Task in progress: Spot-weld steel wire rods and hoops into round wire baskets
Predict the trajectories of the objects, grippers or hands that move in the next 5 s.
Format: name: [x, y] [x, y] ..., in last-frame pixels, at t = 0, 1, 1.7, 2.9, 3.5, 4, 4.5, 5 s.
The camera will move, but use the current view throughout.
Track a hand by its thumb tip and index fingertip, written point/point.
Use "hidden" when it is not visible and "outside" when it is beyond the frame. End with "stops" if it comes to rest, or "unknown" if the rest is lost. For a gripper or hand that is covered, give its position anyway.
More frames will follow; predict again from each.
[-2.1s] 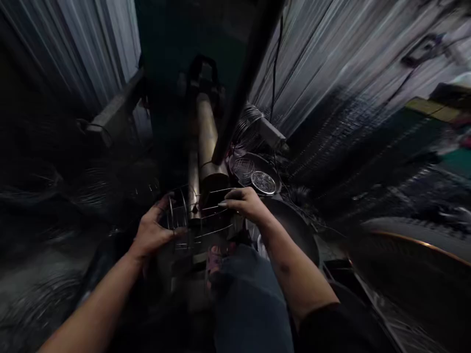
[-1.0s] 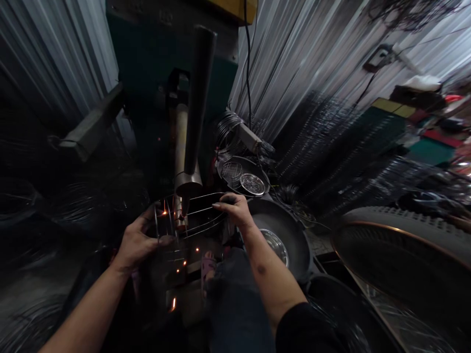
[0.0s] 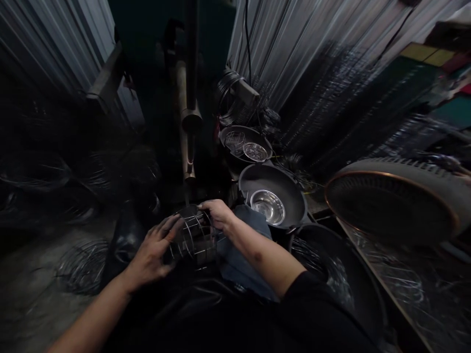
round wire basket with handle: [193, 238] [183, 209] [186, 197] [183, 181] [182, 180] [183, 184] [186, 183] [181, 179]
left hand: [177, 255]/[183, 221] [181, 226]/[162, 200] [184, 211]/[169, 186] [182, 196]/[167, 169] [186, 192]/[169, 166] [187, 194]/[169, 169] [188, 196]/[166, 172] [186, 191]/[164, 169]
right hand: [198, 208]/[201, 207] [200, 184]/[202, 189] [207, 168]/[211, 175] [203, 152]/[203, 161] [206, 148]/[205, 160] [204, 149]/[205, 162] [205, 158]/[210, 167] [197, 154]/[203, 163]

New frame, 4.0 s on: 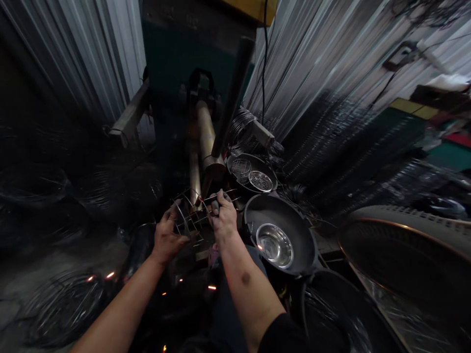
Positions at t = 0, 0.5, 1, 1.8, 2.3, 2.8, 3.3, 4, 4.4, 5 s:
round wire basket with handle: [194, 220] [197, 220] [192, 215] [191, 207] [198, 204] [197, 207] [197, 283] [193, 314] [197, 320] [200, 316]
right hand: [219, 184]/[219, 197] [221, 196]/[224, 205] [213, 190]/[217, 199] [209, 189]/[215, 194] [211, 184]/[215, 190] [213, 181]/[217, 190] [212, 251]/[212, 244] [201, 330]/[200, 314] outside [230, 276]/[228, 244]

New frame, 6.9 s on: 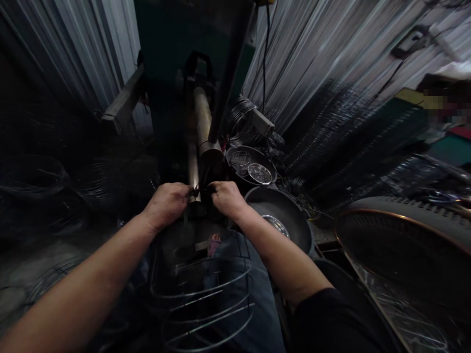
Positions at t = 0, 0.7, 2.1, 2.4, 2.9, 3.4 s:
round wire basket with handle: [206, 286] [206, 287] [206, 287] [206, 284] [199, 283] [198, 281]
left hand: [188, 195]/[195, 196] [189, 195]/[195, 197] [191, 195]/[197, 196] [193, 195]/[196, 195] [180, 204]/[178, 196] [183, 202]/[179, 194]
right hand: [215, 193]/[204, 190] [215, 193]/[205, 191] [216, 194]/[205, 191] [213, 193]/[205, 192] [220, 197]/[220, 193] [221, 198]/[222, 196]

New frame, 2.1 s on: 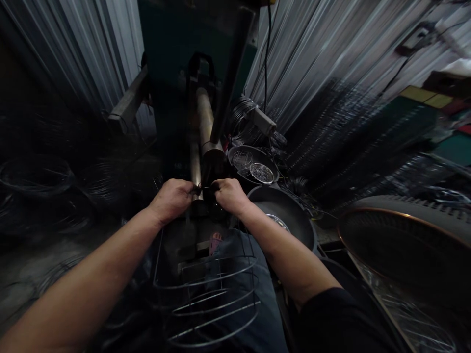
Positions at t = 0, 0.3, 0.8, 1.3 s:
round wire basket with handle: [209, 282] [208, 280] [202, 278] [201, 276]
left hand: [193, 193]/[200, 194] [196, 192]/[199, 193] [184, 201]/[181, 194] [186, 199]/[182, 192]
right hand: [218, 192]/[208, 190] [215, 191]/[208, 190] [223, 195]/[222, 191] [224, 195]/[224, 194]

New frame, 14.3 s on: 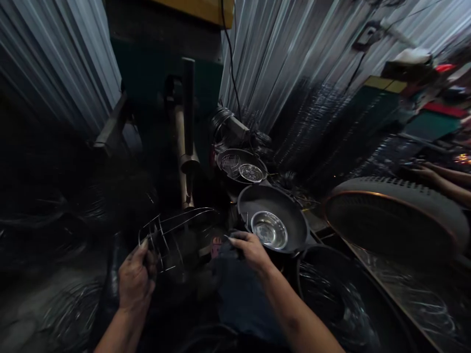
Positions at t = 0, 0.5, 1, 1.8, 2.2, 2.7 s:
round wire basket with handle: [169, 245] [164, 239] [162, 243] [164, 222] [164, 216] [164, 216]
small steel wire piece: [227, 237] [195, 225] [192, 226] [191, 208] [190, 199] [188, 199]
right hand: [230, 238]/[230, 241] [196, 227]/[197, 229] [193, 227]/[195, 231] [190, 211]/[194, 215] [189, 202]/[193, 204] [186, 203]/[189, 205]

